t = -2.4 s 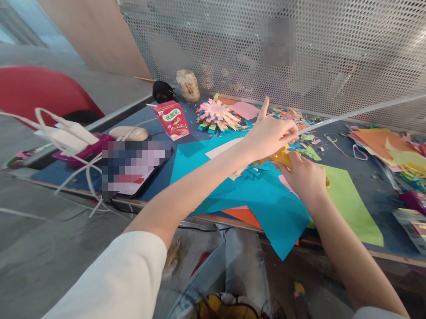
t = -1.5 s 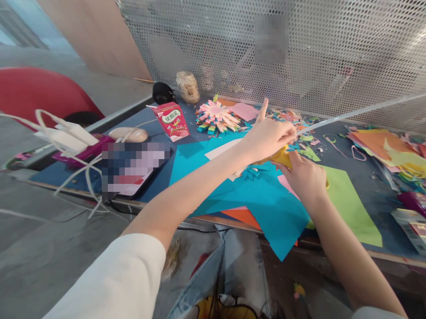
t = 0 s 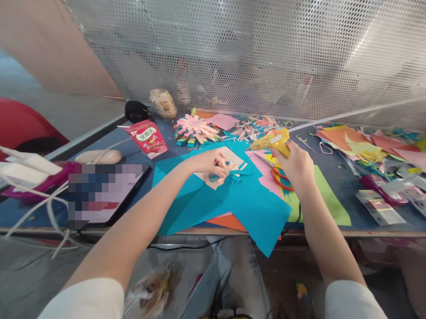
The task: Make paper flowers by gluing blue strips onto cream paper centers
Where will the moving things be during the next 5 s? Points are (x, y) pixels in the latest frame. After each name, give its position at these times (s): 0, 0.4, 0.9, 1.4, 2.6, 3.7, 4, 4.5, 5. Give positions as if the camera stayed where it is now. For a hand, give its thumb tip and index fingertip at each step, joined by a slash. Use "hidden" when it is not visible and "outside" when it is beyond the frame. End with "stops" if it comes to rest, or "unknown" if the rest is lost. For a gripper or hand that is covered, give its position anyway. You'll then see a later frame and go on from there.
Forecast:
yellow hot glue gun: (274, 142) (277, 142) (269, 156) stops
cream paper flower center: (218, 172) (218, 172) (229, 148) (234, 155) (237, 158) (236, 165) stops
blue fringed paper piece: (238, 177) (238, 177) (247, 160) (246, 168) (243, 170) (241, 172) (241, 173) stops
left hand: (227, 177)/(226, 168) (227, 175)/(224, 166) (230, 159)/(223, 149) (232, 161)/(229, 152) (236, 163)/(233, 157) (240, 164)/(241, 161) (238, 162)/(238, 160) (239, 167)/(240, 163) (238, 167)/(239, 162)
right hand: (272, 150)/(283, 151) (278, 146)/(280, 153) (257, 159)/(254, 159) (251, 167)/(251, 181) (251, 159)/(255, 175) (247, 173)/(241, 170) (247, 174)/(243, 173) (248, 174)/(244, 171) (247, 178)/(245, 177)

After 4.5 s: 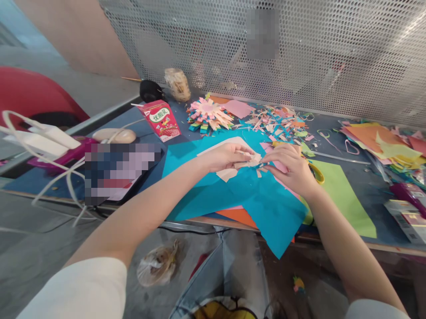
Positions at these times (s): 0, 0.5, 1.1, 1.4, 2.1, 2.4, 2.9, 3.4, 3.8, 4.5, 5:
cream paper flower center: (253, 160) (254, 160) (253, 162) (253, 163) (253, 165) (254, 164) (257, 160) (263, 160) (263, 160) (262, 159) (263, 154)
blue fringed paper piece: (254, 168) (254, 169) (253, 171) (253, 172) (254, 174) (254, 174) (264, 160) (263, 163) (262, 164) (261, 163) (263, 156)
left hand: (254, 159)/(255, 155) (253, 159)/(254, 154) (253, 162)/(255, 156) (253, 163)/(255, 156) (253, 165)/(254, 157) (253, 163)/(255, 157) (245, 162)/(261, 158) (259, 169)/(257, 170) (261, 160)/(250, 178) (257, 158)/(250, 178) (251, 155)/(253, 161)
right hand: (264, 168)/(261, 164) (263, 172)/(261, 171) (262, 173)/(258, 169) (262, 173)/(257, 171) (263, 176)/(258, 176) (264, 177)/(260, 176) (279, 153)/(275, 147) (278, 150)/(274, 148) (277, 152)/(273, 149) (278, 152)/(276, 150) (295, 140)/(283, 150)

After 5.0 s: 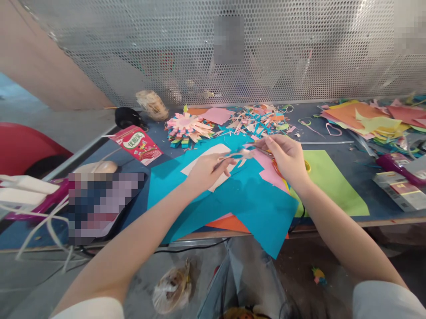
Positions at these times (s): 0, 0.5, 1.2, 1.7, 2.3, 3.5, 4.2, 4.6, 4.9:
cream paper flower center: (240, 156) (229, 147) (233, 151) (234, 154) (241, 161) (241, 160) (242, 156) (243, 157) (243, 153)
left hand: (231, 160)/(236, 164) (218, 155)/(227, 147) (221, 155)/(226, 150) (227, 159)/(229, 155) (239, 162)/(234, 173) (238, 161)/(233, 173) (228, 147)/(233, 159) (196, 124)/(212, 133) (207, 132)/(211, 130)
right hand: (264, 136)/(258, 148) (247, 155)/(247, 166) (244, 158)/(249, 167) (240, 163)/(250, 167) (253, 152)/(250, 152) (254, 150)/(252, 151) (245, 157)/(255, 162) (246, 157)/(255, 162) (248, 152)/(258, 157)

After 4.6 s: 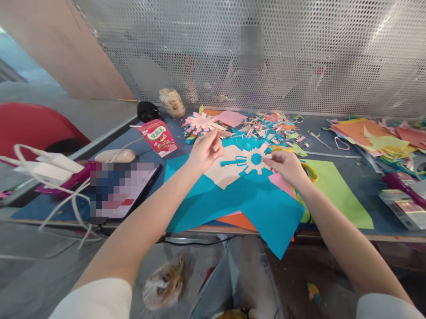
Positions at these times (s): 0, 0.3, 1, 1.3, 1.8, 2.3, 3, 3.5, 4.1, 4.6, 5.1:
yellow hot glue gun: (282, 151) (282, 151) (282, 151) (278, 155) (280, 154) (265, 140) (257, 145) (257, 145) stops
cream paper flower center: (256, 159) (257, 156) (256, 192) stops
blue fringed paper piece: (256, 164) (257, 160) (253, 200) stops
left hand: (217, 125)/(230, 135) (226, 134)/(229, 131) (228, 159)/(236, 155) (228, 159)/(233, 154) (229, 150)/(229, 152) (233, 147)/(233, 151) (231, 146)/(228, 145) stops
right hand: (259, 160)/(267, 165) (262, 155)/(269, 161) (256, 176)/(260, 180) (282, 148)/(290, 150) (274, 154)/(291, 156) (268, 155)/(279, 142) (265, 159)/(270, 150) stops

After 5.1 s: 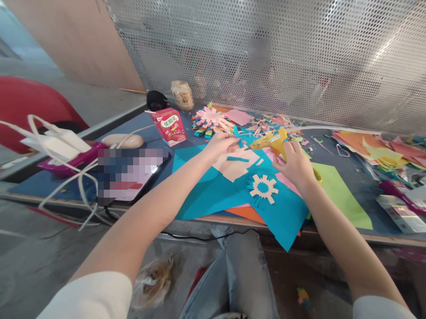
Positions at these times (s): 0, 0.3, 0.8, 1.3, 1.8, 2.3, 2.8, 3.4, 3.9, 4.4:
yellow hot glue gun: (274, 141) (287, 145) (296, 151) stops
cream paper flower center: (264, 188) (264, 188) (264, 188) (265, 189) (263, 192) (265, 159) (272, 154) (268, 153) (268, 154) (269, 159)
blue fringed paper piece: (261, 195) (261, 195) (261, 195) (262, 196) (262, 198) (266, 164) (271, 159) (266, 158) (265, 159) (266, 162)
blue fringed paper piece: (242, 136) (247, 140) (261, 149) (287, 143) (289, 142) (294, 143) (280, 156) (274, 159) (272, 158) (272, 155)
left hand: (242, 139)/(238, 141) (246, 141)/(241, 141) (262, 160)/(257, 148) (264, 190)/(255, 174) (262, 189)/(262, 172) (258, 158)/(259, 156) (255, 167)/(259, 172) (254, 165)/(257, 171) (255, 167)/(258, 172) (258, 168)/(260, 172)
right hand: (276, 157)/(280, 150) (282, 153)/(292, 151) (265, 154)/(266, 153) (287, 141)/(290, 151) (292, 140)/(294, 151) (302, 137)/(301, 148) (290, 166)/(289, 163) (282, 171)/(278, 166) (280, 167)/(273, 162) (280, 166)/(275, 164)

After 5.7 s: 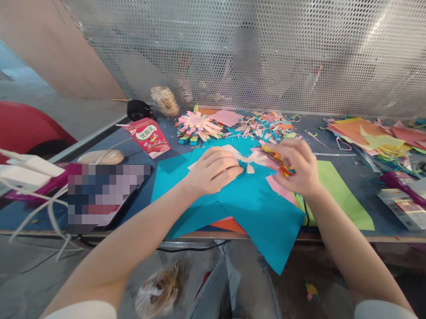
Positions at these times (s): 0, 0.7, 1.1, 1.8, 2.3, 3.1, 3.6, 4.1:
yellow hot glue gun: (273, 152) (277, 150) (274, 134) (271, 135) (271, 135) (277, 134) (279, 151) (278, 151)
cream paper flower center: (249, 160) (247, 156) (235, 144) (233, 142) (233, 143) (232, 139) (236, 146) (240, 151)
blue fringed paper piece: (246, 167) (247, 163) (236, 149) (235, 148) (234, 148) (234, 145) (236, 153) (240, 158)
blue fringed paper piece: (248, 153) (250, 151) (235, 139) (232, 137) (233, 137) (237, 138) (234, 133) (242, 139)
left hand: (239, 171)/(243, 173) (239, 165)/(239, 169) (232, 158)/(232, 163) (228, 154)/(230, 159) (229, 155)/(229, 159) (224, 148)/(226, 153) (229, 145)/(219, 140) (234, 151)/(227, 149)
right hand: (274, 161)/(268, 151) (271, 154)/(284, 154) (275, 153)/(282, 142) (275, 154)/(278, 141) (277, 153)/(277, 141) (279, 153)/(283, 142) (277, 155)/(288, 153) (278, 147)/(286, 141)

